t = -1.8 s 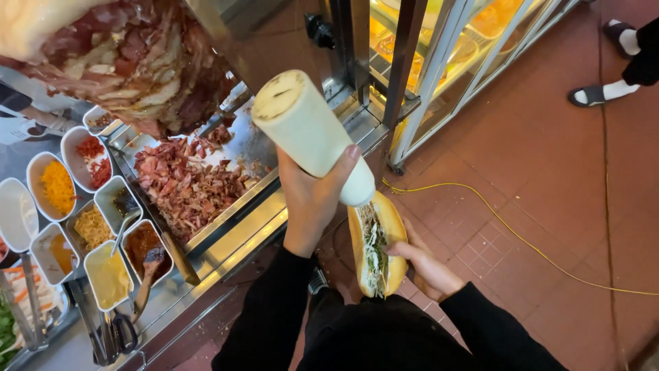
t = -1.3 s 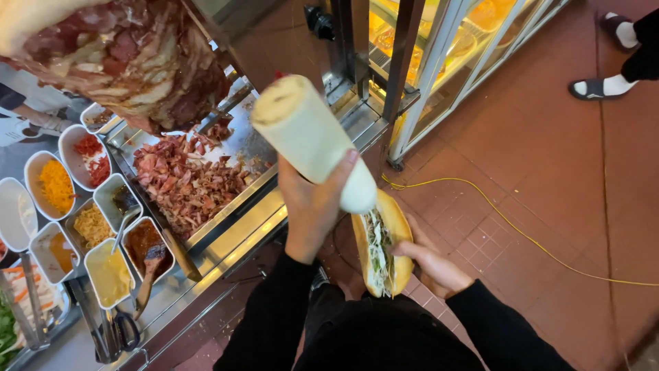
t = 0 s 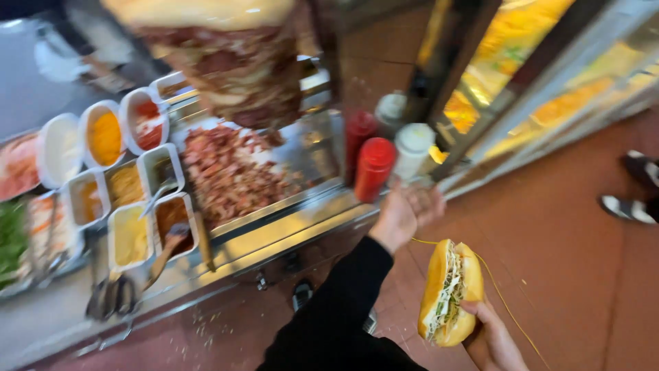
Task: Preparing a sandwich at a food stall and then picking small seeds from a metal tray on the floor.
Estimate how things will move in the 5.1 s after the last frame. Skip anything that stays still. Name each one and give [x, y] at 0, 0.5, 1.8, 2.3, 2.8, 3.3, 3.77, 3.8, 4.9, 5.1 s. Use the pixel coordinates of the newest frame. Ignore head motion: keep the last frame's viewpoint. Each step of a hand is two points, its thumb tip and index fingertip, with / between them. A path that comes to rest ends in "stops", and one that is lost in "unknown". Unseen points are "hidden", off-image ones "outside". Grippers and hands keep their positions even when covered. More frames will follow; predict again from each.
baguette sandwich with herbs and meat: [450, 293] [280, 228] [287, 188] [266, 179] [274, 179] [291, 180] [291, 180] [290, 181] [282, 172] [277, 171]
plain metal tongs: [41, 242] [41, 242] [234, 192] [229, 187] [234, 185] [237, 179] [232, 175] [230, 177] [233, 196] [246, 186]
left hand: [394, 175]/[428, 185] [77, 260]/[84, 253] [230, 217]/[223, 197] [220, 211]/[222, 195] [224, 206]/[227, 182] [232, 198]/[223, 180] [223, 202]/[222, 186] [220, 202]/[220, 187] [218, 222]/[218, 192] [238, 213]/[236, 191]
right hand: [461, 304]/[457, 275] [288, 231]/[281, 214] [283, 184]/[296, 173] [262, 178]/[286, 164] [276, 186]/[289, 167] [293, 182]/[307, 170] [291, 181]/[308, 170] [292, 181]/[308, 171] [288, 170]/[286, 164] [285, 166]/[280, 164]

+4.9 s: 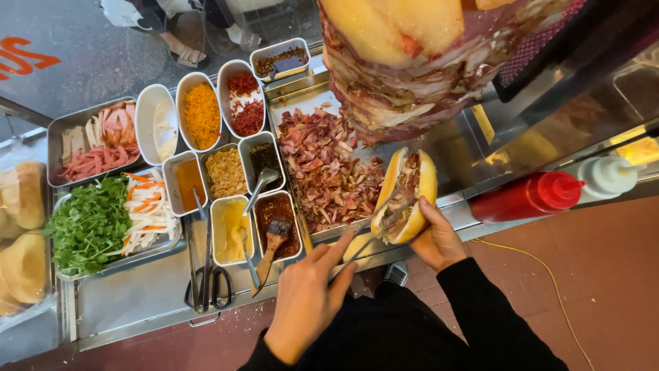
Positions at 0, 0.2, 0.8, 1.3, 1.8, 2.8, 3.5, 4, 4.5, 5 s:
baguette sandwich with herbs and meat: [405, 196] [400, 195] [398, 199] [396, 191] [396, 197] [336, 204] hidden hidden [307, 293] [413, 370]
plain metal tongs: [369, 233] [377, 218] [375, 205] [366, 235] [334, 216] hidden hidden hidden hidden [312, 277]
left hand: [353, 264]/[352, 227] [368, 250]/[366, 222] [369, 241]/[361, 212] [360, 279]/[350, 244] [331, 257]/[323, 226] [208, 256]/[188, 246] unknown
right hand: [419, 198]/[406, 184] [418, 195]/[399, 183] [418, 198]/[386, 182] [420, 190]/[386, 175] [425, 187]/[378, 181] [356, 184]/[318, 188] unknown

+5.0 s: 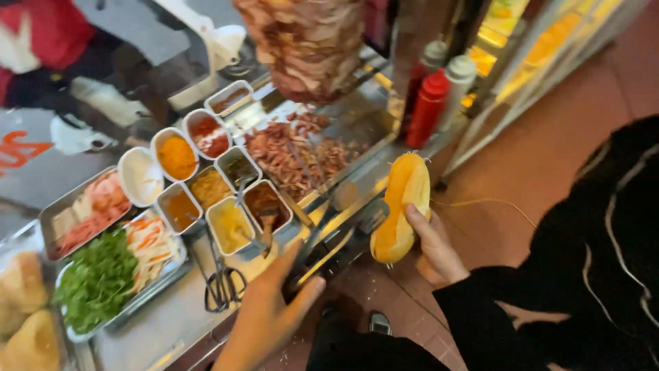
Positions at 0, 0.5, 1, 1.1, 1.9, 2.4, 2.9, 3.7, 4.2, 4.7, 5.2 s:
baguette sandwich with herbs and meat: [402, 208] [433, 269] outside outside outside outside outside outside outside hidden hidden
slotted metal tongs: [335, 237] [369, 296] outside outside outside outside outside outside outside outside outside
left hand: [317, 281]/[300, 238] [347, 314]/[359, 287] outside outside outside outside outside outside outside outside outside
right hand: [409, 205]/[389, 196] [442, 270]/[430, 255] outside outside outside outside outside outside outside outside outside

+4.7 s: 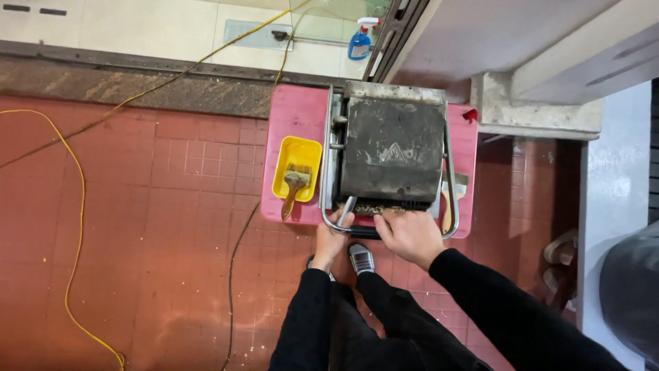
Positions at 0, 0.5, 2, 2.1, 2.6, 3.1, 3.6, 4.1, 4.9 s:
slotted metal tongs: [346, 211] [341, 215] outside outside outside outside stops
left hand: [352, 213]/[347, 208] [345, 222]/[343, 218] outside outside outside outside outside outside outside
right hand: [376, 221]/[391, 230] [376, 222]/[389, 231] outside outside outside outside outside outside outside

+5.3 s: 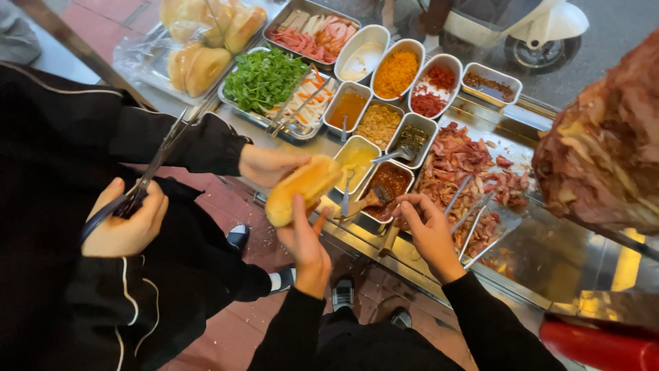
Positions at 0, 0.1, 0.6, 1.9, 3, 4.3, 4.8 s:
split bread roll: [303, 190] [332, 199] [433, 220] [420, 247] [448, 195] [449, 167] [440, 166]
metal sauce spoon: [393, 156] [393, 156] [393, 156] [393, 156] [400, 150] [394, 150] [434, 140]
left hand: [301, 191]/[292, 194] [332, 198]/[317, 194] [452, 256]/[427, 178] [405, 230]/[409, 211] [393, 168]/[392, 149] [371, 148]/[373, 145] [416, 152]/[425, 141]
right hand: [404, 204]/[398, 198] [403, 209]/[408, 186] [439, 235]/[465, 193] [442, 257]/[444, 232] [469, 167]/[480, 159] [465, 147]/[483, 146] [454, 150]/[469, 144]

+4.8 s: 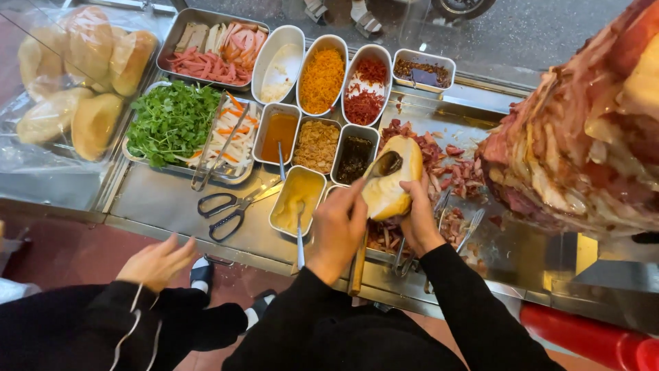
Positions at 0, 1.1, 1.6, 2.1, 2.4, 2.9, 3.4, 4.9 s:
white squeeze bottle: hidden outside outside outside outside outside outside [645, 361]
split bread roll: [392, 178] [453, 317] outside outside outside outside outside outside
metal sauce spoon: [377, 170] [345, 188] stops
left hand: [360, 199]/[366, 184] [380, 256]/[361, 220] outside [639, 360]/[629, 358] outside outside outside outside
right hand: [401, 179]/[416, 160] [476, 332]/[472, 281] outside outside outside outside outside outside

